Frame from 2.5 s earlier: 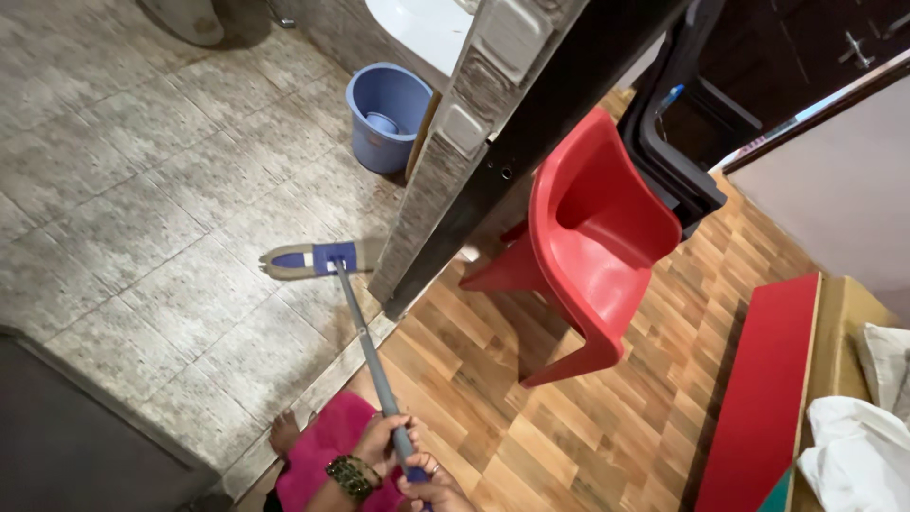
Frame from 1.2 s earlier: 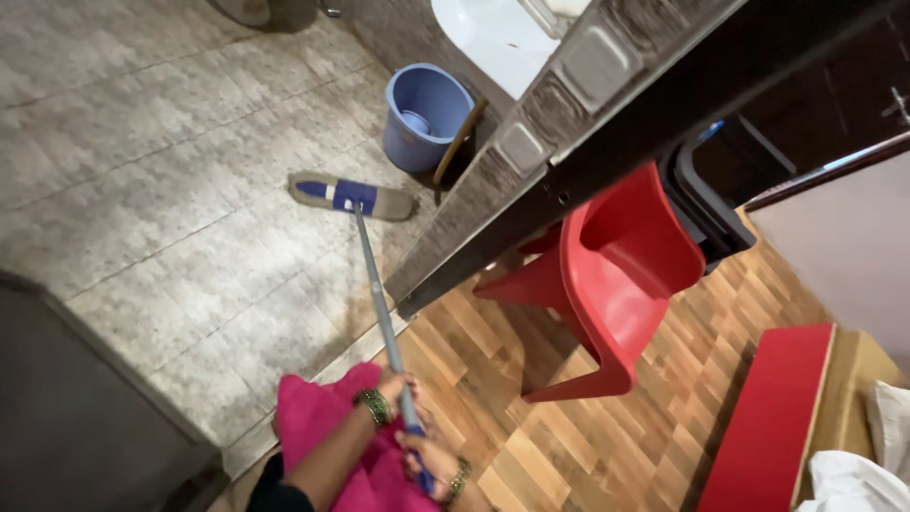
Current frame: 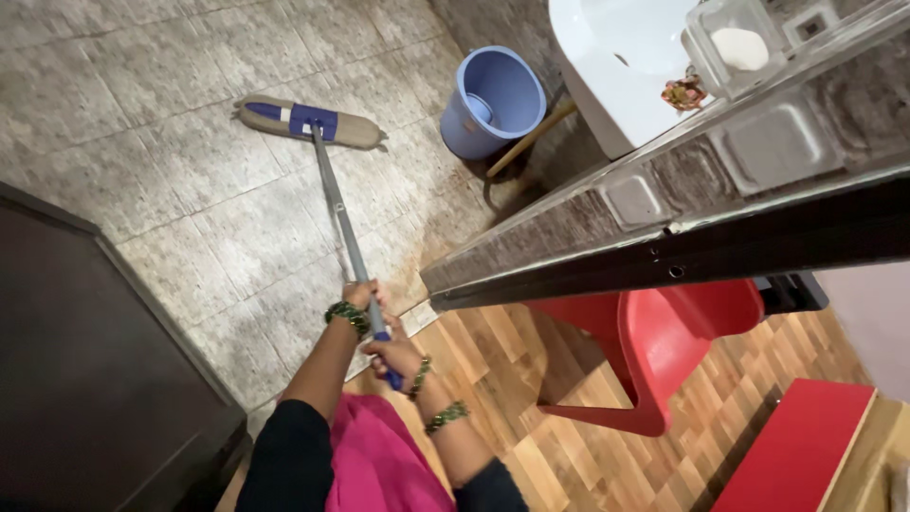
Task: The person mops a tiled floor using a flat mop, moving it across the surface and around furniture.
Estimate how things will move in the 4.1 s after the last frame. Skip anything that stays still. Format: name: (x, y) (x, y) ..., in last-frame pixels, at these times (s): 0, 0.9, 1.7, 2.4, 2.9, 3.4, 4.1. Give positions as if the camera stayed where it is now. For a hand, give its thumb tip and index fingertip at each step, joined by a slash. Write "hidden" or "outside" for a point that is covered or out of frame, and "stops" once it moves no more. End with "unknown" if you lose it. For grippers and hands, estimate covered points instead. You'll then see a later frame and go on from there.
flat mop with grey handle and blue head: (340, 209) (367, 447) (231, 258) (358, 425) (348, 408) (225, 290) (394, 436)
left hand: (380, 274)/(380, 287) (463, 490)/(462, 497) (304, 310)/(306, 318) (468, 466)/(468, 475) (451, 449)/(453, 456) (298, 329)/(300, 336) outside/(486, 508)
right hand: (363, 351)/(377, 318) outside (316, 406)/(317, 361) outside outside (310, 426)/(316, 383) outside

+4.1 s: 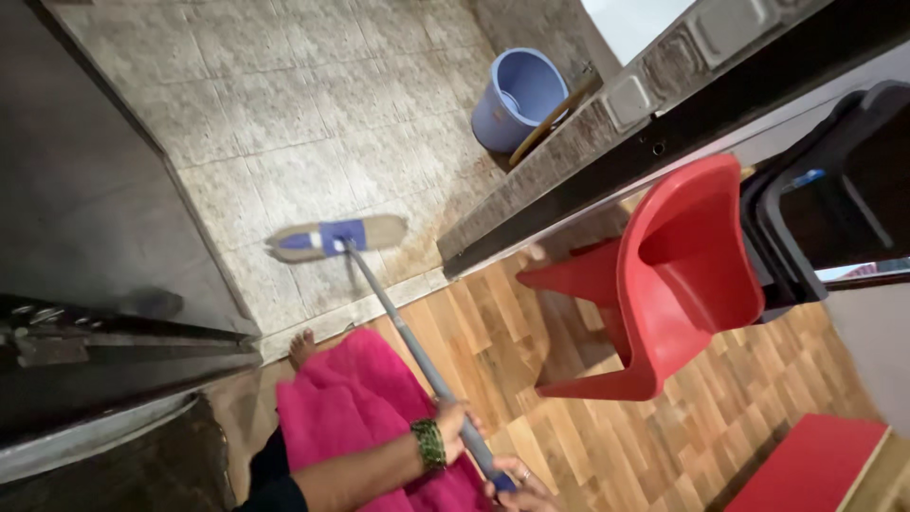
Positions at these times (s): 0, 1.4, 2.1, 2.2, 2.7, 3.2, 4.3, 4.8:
flat mop with grey handle and blue head: (394, 314) (393, 225) (435, 212) (438, 183) (450, 129) (441, 265) (314, 127) (313, 225)
left hand: (471, 406)/(467, 401) (411, 309)/(411, 309) (431, 292)/(428, 297) (434, 260)/(431, 268) (446, 202)/(443, 205) (471, 358)/(467, 366) (354, 202)/(356, 211) (380, 289)/(380, 293)
right hand: (503, 495)/(492, 457) (400, 373)/(413, 357) (412, 338)/(427, 328) (412, 296)/(427, 289) (423, 225)/(431, 214) (468, 432)/(470, 413) (342, 259)/(348, 246) (393, 361)/(385, 343)

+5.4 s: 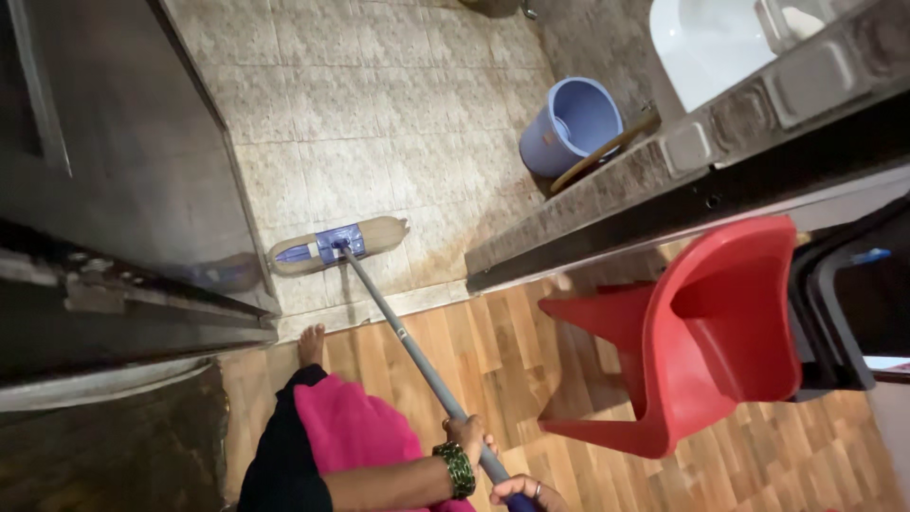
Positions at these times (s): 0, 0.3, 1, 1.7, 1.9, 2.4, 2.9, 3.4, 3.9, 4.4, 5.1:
flat mop with grey handle and blue head: (401, 333) (381, 256) (330, 163) (435, 333) (437, 280) (414, 145) (434, 247) (459, 281) (483, 142) (476, 197) (442, 340)
left hand: (477, 414)/(467, 416) (443, 337)/(444, 348) (371, 236)/(371, 238) (504, 414)/(503, 419) (483, 369)/(479, 366) (427, 233)/(424, 229) (461, 340)/(455, 347) (478, 387)/(473, 386) (484, 222)/(479, 227) (476, 276)/(474, 279) (498, 446)/(493, 445)
right hand: (513, 497)/(500, 484) (457, 410)/(450, 401) (354, 297)/(366, 266) outside (499, 473)/(507, 454) (410, 273)/(411, 255) (445, 394)/(456, 375) (461, 452)/(477, 436) (450, 245)/(461, 234) (456, 315)/(467, 301) unknown

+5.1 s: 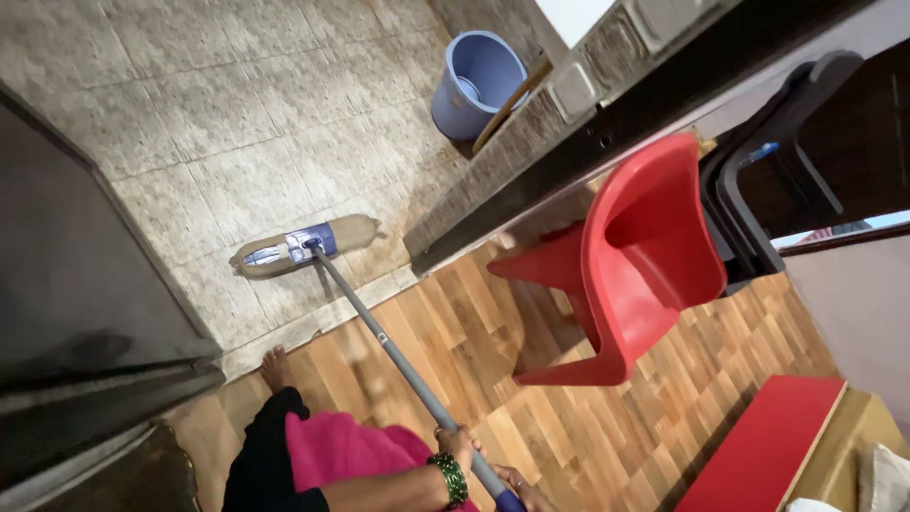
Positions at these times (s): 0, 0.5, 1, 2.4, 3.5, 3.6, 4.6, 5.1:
flat mop with grey handle and blue head: (382, 337) (292, 190) (245, 199) (214, 186) (370, 395) (369, 396) (268, 242) (219, 176)
left hand: (463, 422)/(459, 422) (351, 267)/(356, 269) (320, 274)/(322, 278) (290, 247)/(290, 252) (468, 463)/(451, 458) (468, 464)/(446, 456) (344, 315)/(343, 316) (290, 258)/(293, 253)

